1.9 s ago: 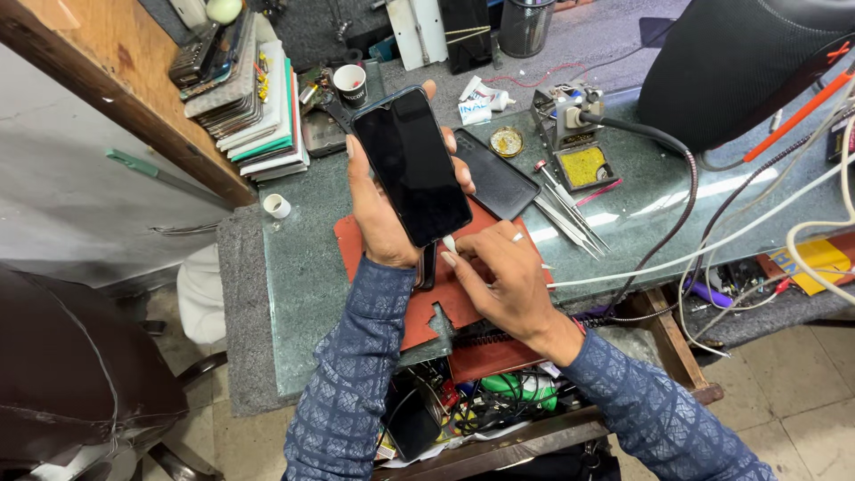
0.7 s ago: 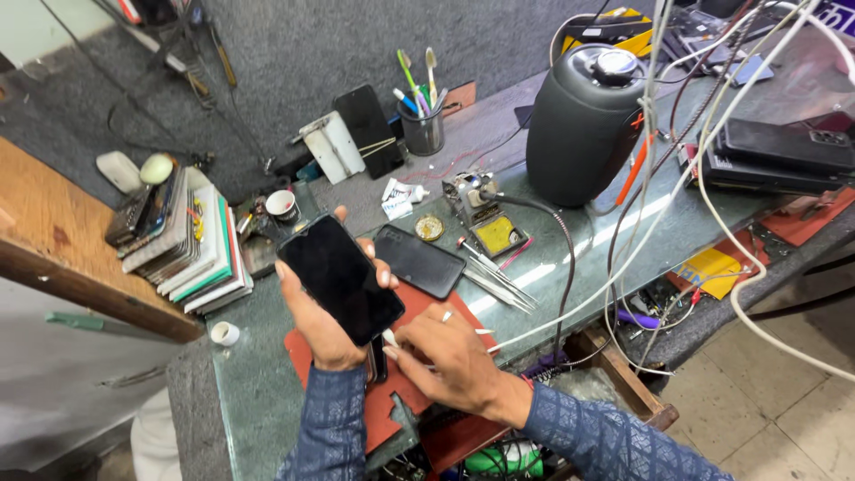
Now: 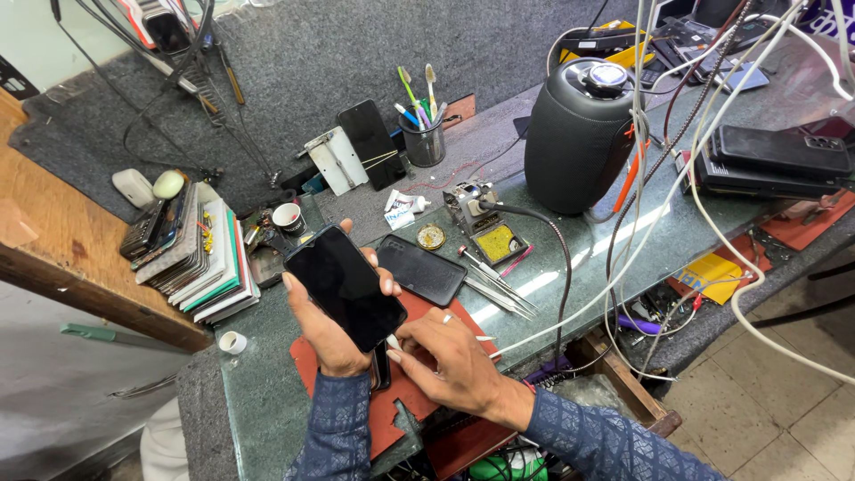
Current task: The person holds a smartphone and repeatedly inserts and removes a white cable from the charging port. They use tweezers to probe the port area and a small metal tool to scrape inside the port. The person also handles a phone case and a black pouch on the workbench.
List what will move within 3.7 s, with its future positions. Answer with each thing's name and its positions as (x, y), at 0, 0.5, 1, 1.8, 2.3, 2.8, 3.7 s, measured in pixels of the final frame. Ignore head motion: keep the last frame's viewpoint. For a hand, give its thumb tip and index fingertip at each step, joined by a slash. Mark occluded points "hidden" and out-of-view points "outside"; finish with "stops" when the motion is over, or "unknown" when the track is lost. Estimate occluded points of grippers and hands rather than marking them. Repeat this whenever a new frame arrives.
black smartphone: (345, 289) (337, 293) (333, 293) (329, 289) (347, 297) (333, 304) (323, 300)
white charging cable: (528, 341) (525, 339) (521, 342) (500, 354) (491, 355) (485, 363) (484, 363)
left hand: (277, 275)/(346, 225) (267, 290)/(339, 231) (265, 288)/(335, 232) (261, 286)/(326, 255) (283, 287)/(328, 268) (271, 294)/(298, 258) (287, 291)/(282, 256)
right hand: (395, 359)/(401, 346) (392, 358)/(395, 334) (390, 358)/(391, 337) (385, 360)/(384, 344) (386, 344)/(392, 340) (380, 349)/(385, 346) (387, 344)/(384, 340)

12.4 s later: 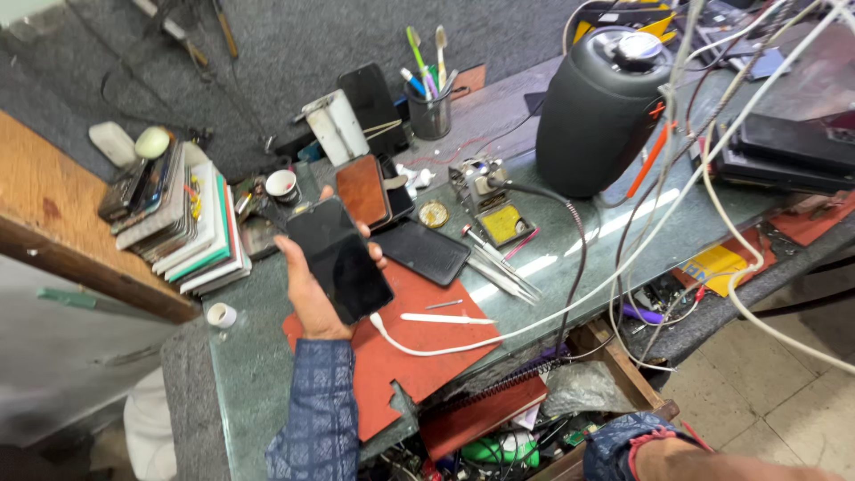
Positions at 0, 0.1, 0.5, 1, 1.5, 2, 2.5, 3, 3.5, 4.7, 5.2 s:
black smartphone: (339, 259) (339, 259) (329, 260) (313, 301) (314, 316) (311, 321) (306, 324) (305, 323) stops
white charging cable: (494, 341) (494, 341) (494, 341) (535, 339) (538, 332) (536, 327) (526, 329) (526, 330) (529, 330) (527, 328) (518, 329)
left hand: (272, 239)/(325, 192) (272, 237)/(325, 192) (263, 244)/(314, 197) (236, 302)/(297, 240) (247, 317)/(298, 259) (249, 321)/(295, 269) (243, 325)/(289, 271) (240, 327)/(285, 270) (235, 330)/(285, 271) (228, 328)/(282, 261) (230, 336)/(286, 261)

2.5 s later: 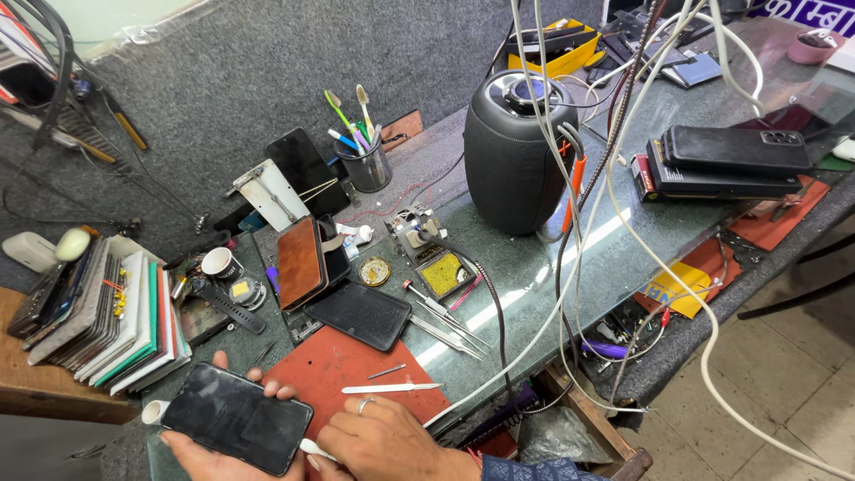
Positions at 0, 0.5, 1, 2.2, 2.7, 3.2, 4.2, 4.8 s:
black smartphone: (238, 418) (230, 421) (230, 419) (222, 421) (213, 423) (209, 425) outside outside
white charging cable: (470, 395) (469, 397) (469, 399) (465, 398) (450, 405) (441, 413) (384, 449) (384, 449)
long metal tweezers: (444, 337) (444, 337) (444, 337) (444, 337) (444, 337) (444, 337) (450, 340) (428, 427)
left hand: (157, 436)/(219, 360) (146, 444)/(208, 364) (144, 447)/(209, 364) (124, 452)/(200, 357) (121, 463)/(194, 361) (119, 472)/(188, 367) outside/(184, 447) outside
right hand: (318, 462)/(341, 450) (320, 467)/(340, 453) (314, 461)/(340, 454) (307, 467)/(333, 456) (300, 467)/(318, 456) (298, 475)/(287, 443) (443, 377)/(435, 356) (329, 443)/(330, 430)

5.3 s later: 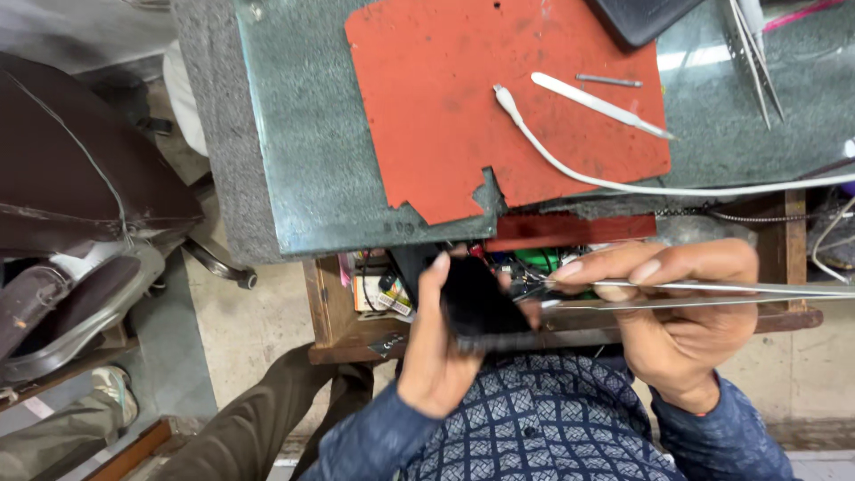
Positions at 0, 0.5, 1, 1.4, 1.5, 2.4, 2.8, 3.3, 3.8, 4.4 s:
black smartphone: (481, 305) (481, 266) stops
long metal tweezers: (708, 294) (655, 345) (639, 336) (619, 368) (607, 368) (615, 347) (630, 343) (607, 372) (616, 365) (624, 348)
left hand: (434, 258)/(471, 259) (433, 240)/(480, 237) (433, 239)/(489, 233) stops
right hand: (608, 270)/(657, 256) (561, 307)/(577, 308) (552, 299)/(558, 298) (548, 307)/(543, 307) (547, 314)/(541, 309) (528, 306)/(540, 307) (539, 300)/(560, 303) (532, 309)/(543, 310) (542, 302)/(547, 307) (548, 296)/(554, 300)

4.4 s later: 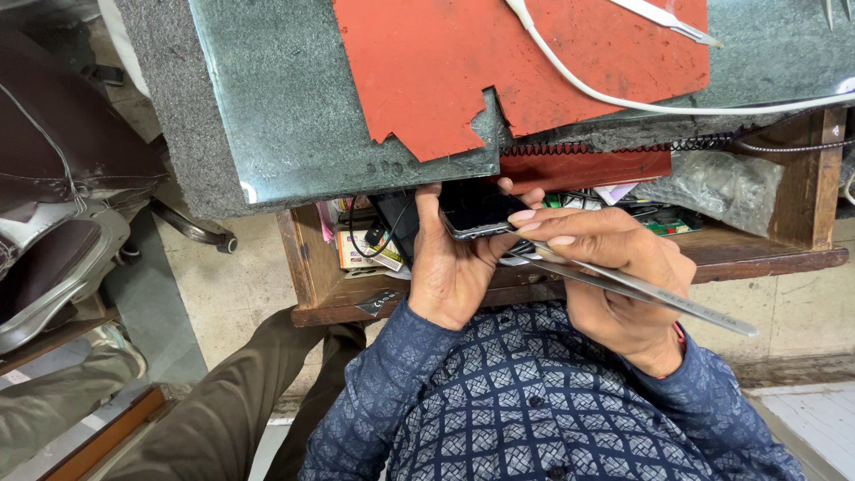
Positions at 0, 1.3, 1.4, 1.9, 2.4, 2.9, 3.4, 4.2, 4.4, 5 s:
black smartphone: (481, 210) (478, 213) (477, 213) (481, 211) (476, 212) (481, 211) (480, 212) (477, 216) (476, 216) (457, 335)
long metal tweezers: (641, 290) (636, 271) (638, 267) (611, 324) (630, 281) (603, 340) (631, 305) (633, 284) (642, 253) (751, 232)
left hand: (422, 179)/(490, 174) (425, 181)/(488, 177) (424, 181)/(489, 177) (426, 178)/(490, 175) (423, 182)/(485, 175) (428, 176)/(493, 175) (426, 178)/(490, 177) (427, 182)/(489, 180) (427, 186)/(482, 179) (374, 251)/(463, 216)
right hand: (560, 234)/(568, 238) (548, 238)/(559, 242) (547, 238)/(560, 240) (538, 250)/(544, 263) (542, 241)/(552, 248) (540, 259)/(546, 271) (545, 242)/(558, 254) (541, 245)/(549, 252) (564, 241)/(572, 238) (663, 190)/(702, 189)

